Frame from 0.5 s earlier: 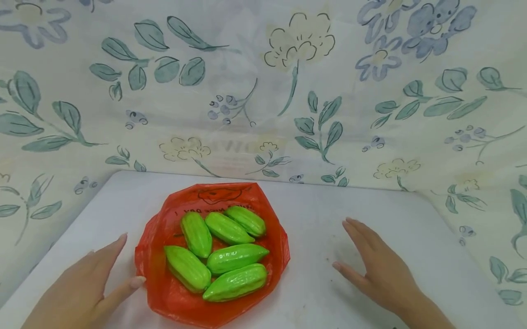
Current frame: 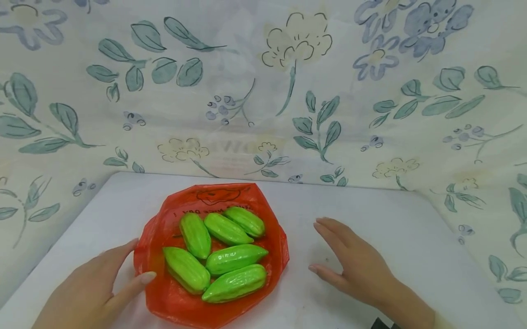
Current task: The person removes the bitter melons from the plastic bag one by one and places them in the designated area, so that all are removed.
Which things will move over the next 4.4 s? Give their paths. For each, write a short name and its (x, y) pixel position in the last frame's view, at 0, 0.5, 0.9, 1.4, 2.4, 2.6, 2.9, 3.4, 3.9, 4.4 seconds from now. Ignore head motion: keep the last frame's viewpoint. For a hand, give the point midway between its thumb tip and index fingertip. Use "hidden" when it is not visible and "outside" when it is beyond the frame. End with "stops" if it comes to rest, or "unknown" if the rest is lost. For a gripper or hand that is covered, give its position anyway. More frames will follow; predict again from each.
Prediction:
left hand: (136, 258) (138, 252) (140, 255) (149, 266) (146, 268) stops
right hand: (298, 245) (274, 242) (249, 240) (231, 249) (233, 257) (232, 257) (232, 257) (233, 258) (236, 255) (237, 256)

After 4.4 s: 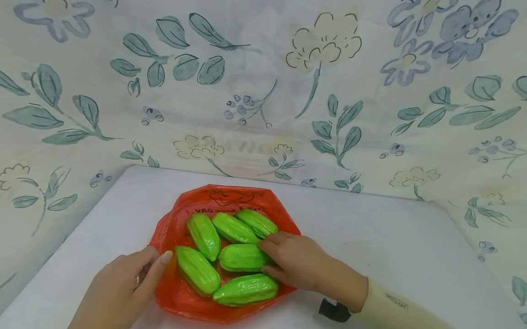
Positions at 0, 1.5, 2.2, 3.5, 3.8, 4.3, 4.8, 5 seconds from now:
green bitter melon: (246, 258) (254, 246) (270, 235) (311, 217) (315, 219) (319, 226) (321, 229) (321, 231)
right hand: (249, 259) (255, 251) (268, 243) (304, 227) (309, 229) (310, 236) (311, 243) (312, 244)

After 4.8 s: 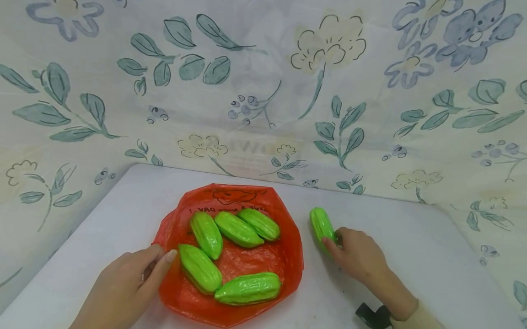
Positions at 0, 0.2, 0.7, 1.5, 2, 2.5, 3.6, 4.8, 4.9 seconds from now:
green bitter melon: (249, 289) (249, 289) (249, 289) (249, 289) (249, 289) (249, 289) (249, 289) (227, 297) (228, 296)
right hand: (313, 243) (314, 244) (314, 245) (312, 244) (314, 230) (291, 229) (223, 280) (222, 298) (224, 297)

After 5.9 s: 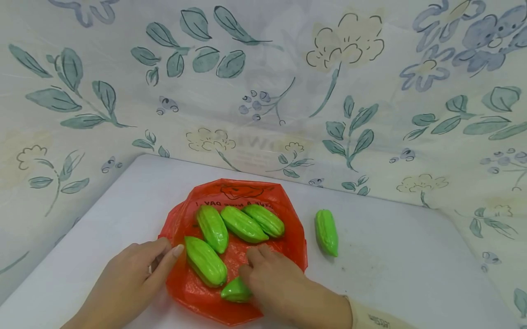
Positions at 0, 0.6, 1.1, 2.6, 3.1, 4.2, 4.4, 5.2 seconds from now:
green bitter melon: (238, 290) (241, 289) (243, 282) (266, 257) (279, 252) (334, 245) (338, 242) (351, 232)
right hand: (234, 288) (236, 289) (236, 284) (250, 253) (264, 247) (315, 231) (321, 230) (336, 220)

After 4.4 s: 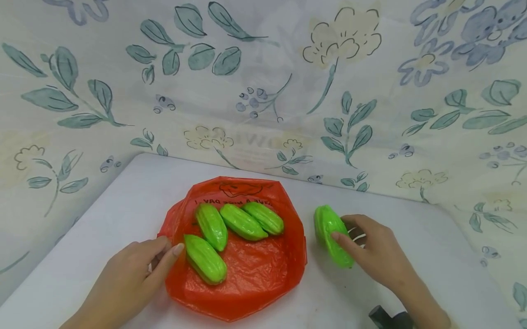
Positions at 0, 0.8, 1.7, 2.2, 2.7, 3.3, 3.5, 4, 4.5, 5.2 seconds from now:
green bitter melon: (336, 239) (350, 229) (347, 228) stops
right hand: (319, 227) (334, 217) (334, 218) (334, 219) (334, 219) (333, 218) (334, 218) (334, 219) (329, 208) (263, 226)

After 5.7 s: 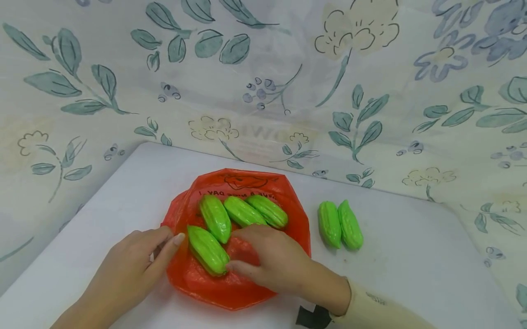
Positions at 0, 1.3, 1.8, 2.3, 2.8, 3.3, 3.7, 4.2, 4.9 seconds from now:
green bitter melon: (209, 250) (210, 251) (217, 262) (225, 262) (231, 261) (235, 262) (248, 249) (263, 234) (301, 223)
right hand: (218, 250) (212, 265) (224, 275) (232, 275) (236, 270) (239, 271) (249, 263) (263, 252) (296, 241)

